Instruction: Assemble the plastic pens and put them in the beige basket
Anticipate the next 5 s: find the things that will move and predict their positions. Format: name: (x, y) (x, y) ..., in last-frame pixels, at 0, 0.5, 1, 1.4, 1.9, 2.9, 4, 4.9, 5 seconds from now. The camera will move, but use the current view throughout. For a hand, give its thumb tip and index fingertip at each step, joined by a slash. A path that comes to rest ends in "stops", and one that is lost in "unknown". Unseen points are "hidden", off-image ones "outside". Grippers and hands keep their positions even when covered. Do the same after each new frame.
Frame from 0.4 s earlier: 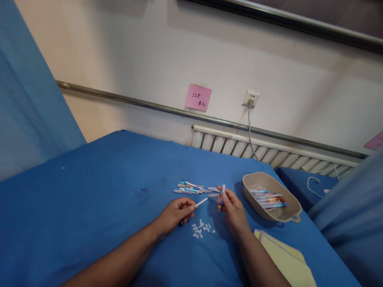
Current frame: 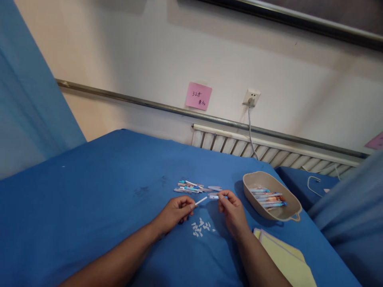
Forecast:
peach-grip pen body: (196, 204) (196, 213) (194, 215) (195, 216) (198, 209) (197, 207) (195, 214) (180, 185) (184, 185)
lavender-blue pen barrel: (215, 197) (209, 208) (207, 210) (209, 209) (212, 204) (211, 203) (205, 208) (188, 179) (192, 179)
left hand: (198, 205)/(196, 207) (201, 214)/(199, 216) (197, 216)/(200, 211) (196, 215)/(198, 207) (199, 207)/(194, 215) (197, 203)/(195, 208) (201, 213)/(199, 215) (186, 184)/(189, 180) (191, 186)/(195, 182)
right hand: (220, 195)/(219, 197) (207, 206)/(209, 208) (204, 209)/(206, 211) (203, 210)/(204, 211) (206, 207)/(206, 204) (205, 204)/(205, 203) (204, 207)/(205, 207) (210, 197)/(208, 202) (209, 198)/(208, 202)

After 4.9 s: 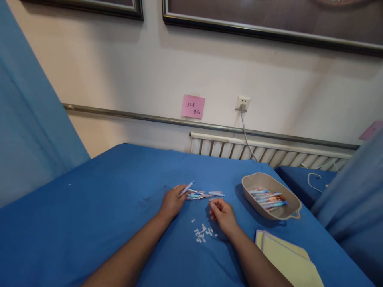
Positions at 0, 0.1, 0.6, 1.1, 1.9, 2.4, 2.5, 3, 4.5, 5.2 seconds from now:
peach-grip pen body: (182, 193) (186, 192) (189, 194) (192, 197) (200, 203) (203, 205) (203, 206) (204, 206) (202, 205) (182, 195)
lavender-blue pen barrel: (189, 187) (193, 186) (195, 190) (198, 194) (204, 198) (208, 201) (209, 202) (209, 203) (208, 203) (187, 187)
dark blue pen clicker: hidden hidden hidden hidden (213, 199) (216, 196) (216, 197) (217, 198) (217, 199) (213, 212)
left hand: (188, 192)/(190, 187) (192, 193)/(196, 189) (195, 196)/(199, 193) (196, 199)/(200, 194) (204, 203)/(206, 208) (205, 203)/(205, 213) (205, 204)/(205, 213) (205, 206)/(207, 212) (205, 206)/(206, 206) (191, 192)/(192, 193)
right hand: (211, 202)/(210, 207) (210, 203)/(209, 207) (209, 202)/(209, 207) (208, 202)/(209, 207) (218, 197)/(216, 198) (222, 194)/(221, 195) (222, 194)/(221, 195) (222, 194)/(220, 195) (223, 195)/(221, 194) (212, 207)/(212, 208)

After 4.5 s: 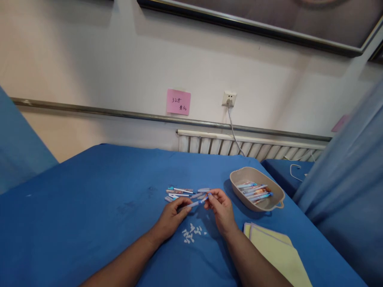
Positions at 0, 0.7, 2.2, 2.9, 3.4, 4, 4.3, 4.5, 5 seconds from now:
peach-grip pen body: (189, 206) (168, 198) (165, 190) (188, 203) (192, 204) (193, 205) (193, 205) (194, 205) (190, 200)
lavender-blue pen barrel: (195, 204) (173, 189) (169, 182) (193, 198) (198, 199) (198, 200) (197, 201) (198, 201) (195, 194)
dark blue pen clicker: (204, 199) (201, 212) (196, 214) stops
teal pen clicker: hidden hidden (175, 187) (203, 197) (204, 196) (203, 197) (201, 198) (203, 196) (201, 187)
left hand: (192, 208)/(194, 208) (177, 194)/(178, 195) (178, 190)/(176, 185) (195, 205)/(198, 205) (195, 204)/(196, 215) (195, 205)/(199, 213) (196, 205)/(197, 214) (196, 205)/(195, 216) (197, 200)/(195, 204)
right hand: (210, 195)/(209, 194) (200, 208)/(200, 208) (198, 204)/(197, 203) (206, 196)/(206, 194) (206, 196)/(207, 194) (205, 198)/(205, 194) (202, 200)/(202, 196) (203, 198)/(202, 194) (215, 187)/(208, 191)

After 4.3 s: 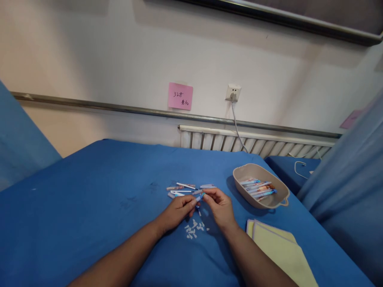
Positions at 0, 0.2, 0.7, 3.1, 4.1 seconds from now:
peach-grip pen body: (195, 201) (196, 201) (192, 196) (254, 182) hidden
lavender-blue pen barrel: (199, 198) (200, 198) (197, 191) (265, 179) hidden
teal pen clicker: (203, 195) (206, 193) (203, 184) (266, 179) (266, 179)
left hand: (198, 202)/(199, 210) (198, 201)/(197, 212) (199, 197)/(197, 200) (208, 177)/(208, 175) (178, 212)/(183, 206)
right hand: (204, 196)/(204, 192) (205, 195)/(204, 190) (217, 183)/(210, 187) unknown

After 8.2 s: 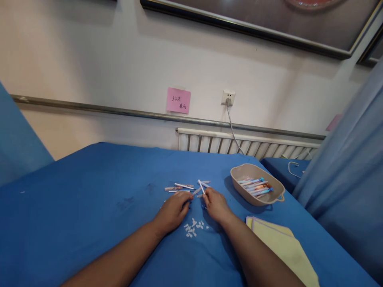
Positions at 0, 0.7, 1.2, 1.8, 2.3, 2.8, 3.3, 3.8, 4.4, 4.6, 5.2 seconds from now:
white pen refill: (202, 187) (202, 187) (201, 188) (204, 189) (212, 185) (210, 187) (212, 187) (212, 187) (201, 198) (198, 202) (196, 191)
translucent pinkish pen barrel: hidden hidden hidden (195, 203) (191, 202) (192, 210) (192, 211) (193, 209) (191, 212) (191, 215) (189, 205)
left hand: (189, 204)/(196, 200) (188, 204)/(195, 201) (188, 203)/(195, 200) (194, 205)/(198, 202) (193, 197)/(195, 199) (196, 202)/(196, 203) (198, 205)/(196, 206) (199, 207)/(197, 206) (198, 206)/(197, 209) (198, 207)/(197, 210) (193, 200)/(195, 197)
right hand: (206, 195)/(204, 197) (206, 194)/(205, 199) (203, 195)/(202, 200) (203, 193)/(200, 197) (207, 189)/(205, 191) (206, 190)/(207, 186) (207, 190)/(218, 176) (211, 187)/(218, 175) (206, 191)/(203, 186) (202, 193)/(198, 193) (212, 188)/(205, 185)

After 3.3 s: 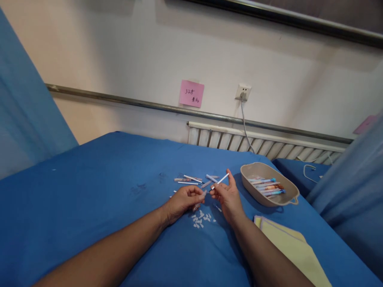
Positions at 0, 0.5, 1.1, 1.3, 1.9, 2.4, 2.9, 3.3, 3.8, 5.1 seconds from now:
white pen refill: (220, 181) (220, 181) (209, 190) (206, 193) (204, 183) (186, 168) (184, 168) (183, 168) (179, 166) (198, 182)
translucent pinkish pen barrel: (199, 202) (201, 200) (199, 203) (198, 205) (197, 195) (181, 181) (180, 181) (179, 181) (174, 178) (188, 188)
translucent pen barrel: hidden hidden hidden hidden hidden (180, 202) (180, 202) (180, 202) (179, 204) (220, 181)
left hand: (206, 196)/(204, 198) (207, 198)/(205, 198) (206, 198)/(204, 200) (206, 198)/(205, 201) (201, 191)/(203, 189) (184, 178)/(187, 174) (181, 178)/(184, 174) (181, 177)/(184, 174) (176, 174)/(179, 170) (194, 187)/(194, 187)
right hand: (215, 183)/(226, 171) (220, 180)/(227, 170) (214, 183)/(211, 178) (211, 185)/(206, 185) (221, 182)/(213, 178) (210, 191)/(208, 189) (195, 213)/(185, 204) (195, 212)/(189, 206) (192, 208)/(189, 207) (219, 180)/(224, 173)

